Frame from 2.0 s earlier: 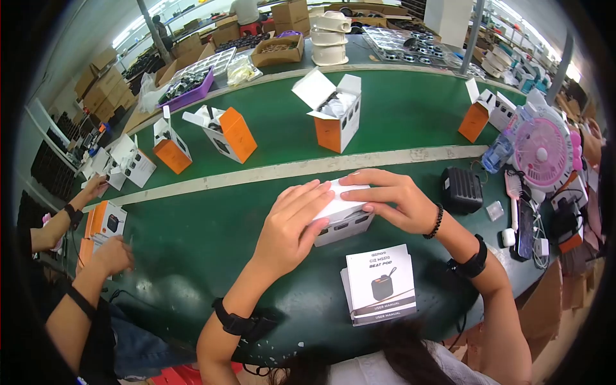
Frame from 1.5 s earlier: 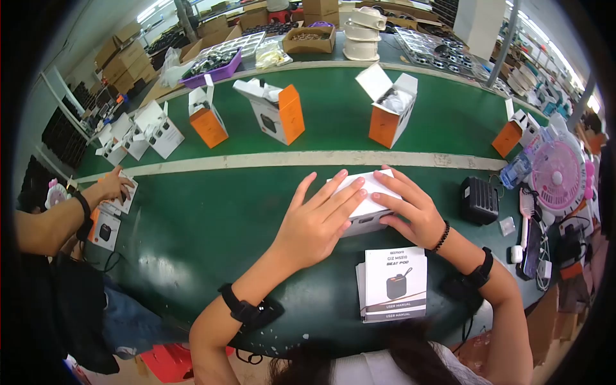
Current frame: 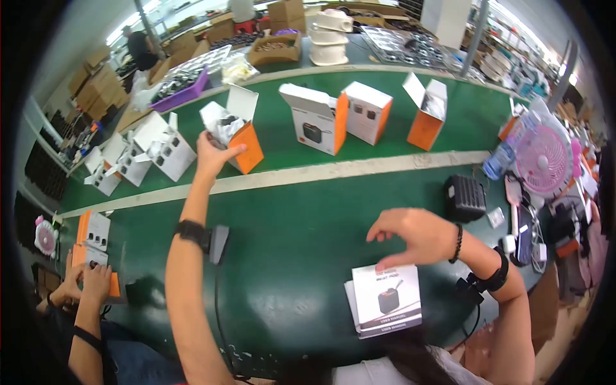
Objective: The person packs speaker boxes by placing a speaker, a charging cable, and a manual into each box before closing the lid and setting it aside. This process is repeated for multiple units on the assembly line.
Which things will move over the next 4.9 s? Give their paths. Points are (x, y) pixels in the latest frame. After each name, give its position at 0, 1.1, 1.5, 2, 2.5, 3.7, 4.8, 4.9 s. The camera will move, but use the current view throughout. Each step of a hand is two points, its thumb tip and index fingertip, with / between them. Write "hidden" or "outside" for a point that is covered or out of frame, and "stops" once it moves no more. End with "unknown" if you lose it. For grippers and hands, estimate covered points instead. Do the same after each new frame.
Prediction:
white and orange speaker box: (236, 141) (255, 230) (255, 230) (233, 237) (224, 236) (185, 225) (102, 254) (102, 254)
white user manual booklet: (387, 295) (334, 290) (322, 267) (260, 175) (261, 186) (260, 172) hidden hidden
left hand: (243, 147)/(212, 129) (209, 371)/(267, 299) (221, 323)/(230, 317) (190, 271)/(168, 236) (186, 262)/(161, 236) (166, 264)/(145, 240) (82, 238)/(74, 223) (104, 220)/(103, 207)
right hand: (380, 270)/(378, 240) (249, 346)/(223, 341) (202, 325)/(168, 294) (153, 214)/(137, 196) (154, 218)/(139, 207) (133, 232)/(128, 226) (146, 193)/(139, 177) (156, 212)/(158, 180)

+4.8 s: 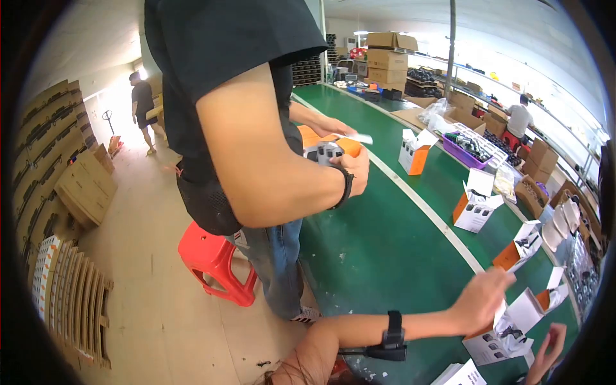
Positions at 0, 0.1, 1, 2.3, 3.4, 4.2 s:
white and orange speaker box: (499, 339) (499, 339) (466, 312) (531, 263) (572, 266) (572, 266)
white and orange speaker box: (475, 207) (475, 207) (475, 207) (493, 227) (480, 286) (495, 254)
white user manual booklet: (466, 375) (466, 375) (466, 375) (466, 375) (423, 356) (477, 320)
left hand: (502, 302)/(512, 280) (488, 284)/(495, 272) (472, 313)/(488, 301) (493, 240)/(487, 222) (468, 291)/(474, 269) (481, 318)/(477, 314)
right hand: (547, 339)/(554, 326) (530, 347)/(545, 329) (492, 315)/(494, 301) (500, 288)/(520, 260) (460, 344)/(463, 345) (490, 305)/(498, 289)

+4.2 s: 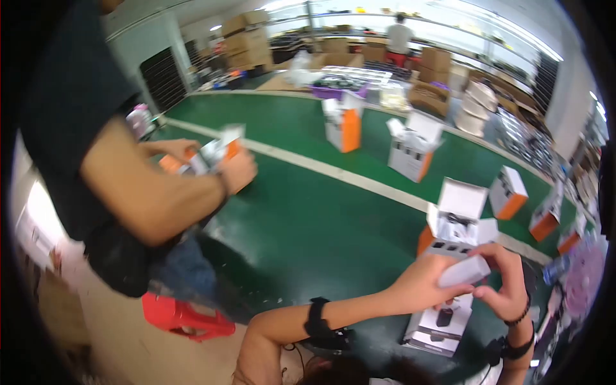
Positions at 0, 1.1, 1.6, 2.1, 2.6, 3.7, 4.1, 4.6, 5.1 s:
white user manual booklet: (464, 272) (458, 195) (443, 207) (438, 202) (437, 204) hidden hidden hidden hidden
left hand: (469, 292)/(463, 285) (438, 248)/(447, 230) (439, 244)/(447, 233) (439, 245)/(446, 234) (439, 244)/(445, 232) (440, 244)/(445, 232) (414, 210)/(419, 200) (438, 222)/(450, 216) (439, 236)/(451, 231)
right hand: (473, 285)/(475, 263) (465, 200)/(461, 187) (454, 211)/(444, 204) (444, 204)/(442, 197) (450, 214)/(450, 206) (438, 212)/(441, 208) (493, 220)/(493, 199) (479, 232)/(470, 224) (467, 249)/(463, 231)

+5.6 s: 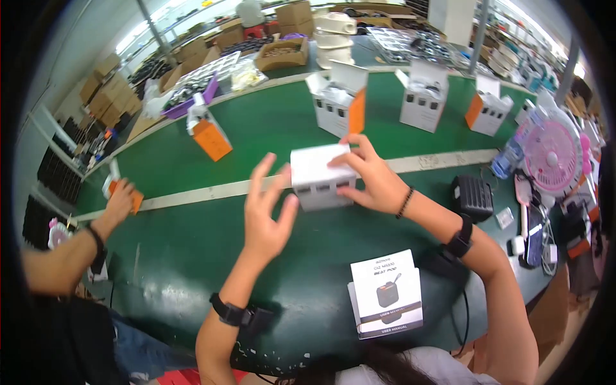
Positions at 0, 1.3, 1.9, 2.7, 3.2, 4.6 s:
white and orange speaker box: (323, 177) (455, 100) stops
white and orange speaker box: (210, 135) (325, 215) (325, 207) (328, 202) stops
white user manual booklet: (387, 289) (385, 289) (382, 290) (380, 277) (414, 261) (305, 177)
left hand: (291, 197)/(292, 170) (322, 241)/(305, 211) (320, 232)/(306, 208) (377, 268)/(377, 242) (356, 259)/(370, 226) (341, 232)/(341, 210)
right hand: (344, 191)/(334, 166) (387, 266)/(386, 243) (383, 272)/(390, 265) (387, 254)/(392, 251) (424, 219)/(417, 219) (321, 179)/(313, 171)

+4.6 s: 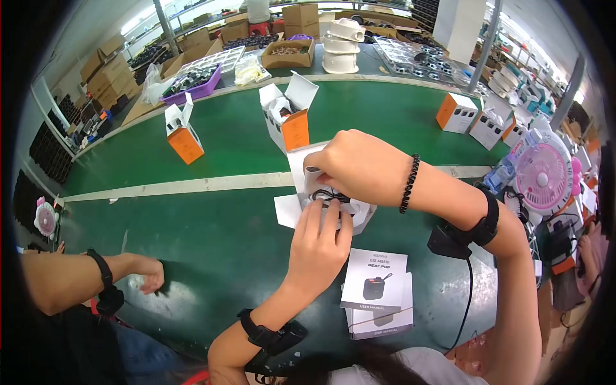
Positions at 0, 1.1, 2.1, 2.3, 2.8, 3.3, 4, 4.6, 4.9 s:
left hand: (340, 233)/(343, 211) (336, 228)/(334, 217) (332, 224)/(334, 199) (331, 223)/(331, 194) (333, 229)/(331, 203) (323, 215)/(310, 205) (288, 187)/(306, 178) stops
right hand: (328, 179)/(321, 170) (321, 181)/(319, 170) (319, 179)/(317, 171) (323, 178)/(323, 172) (315, 180)/(316, 175) (297, 190)/(295, 183) (308, 186)/(307, 180) (311, 182)/(305, 176) (313, 181)/(312, 178)

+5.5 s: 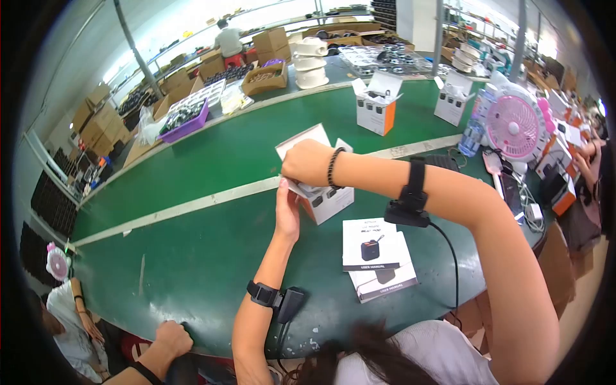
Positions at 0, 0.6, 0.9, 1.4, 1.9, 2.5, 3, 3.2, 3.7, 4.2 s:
white and orange speaker box: (322, 191) (322, 191) (323, 188) (329, 187) (329, 195) (332, 197) (334, 194) (335, 195) (332, 195) (332, 183)
left hand: (281, 179)/(296, 167) (283, 174)/(301, 166) (278, 175)/(299, 166) (310, 176)/(312, 164) (322, 196)/(317, 170) (324, 184)/(319, 171) (326, 183)/(321, 174) (328, 182)/(322, 165) (329, 187)/(313, 164) (335, 173)/(315, 153)
right hand: (298, 177)/(301, 174) (303, 173)/(306, 170) (317, 155)/(311, 150) (332, 170)/(322, 160) (344, 176)/(333, 170) (340, 173)/(325, 162) (342, 168)/(325, 160) (342, 177)/(326, 162) (331, 193)/(318, 172) (342, 190)/(335, 164)

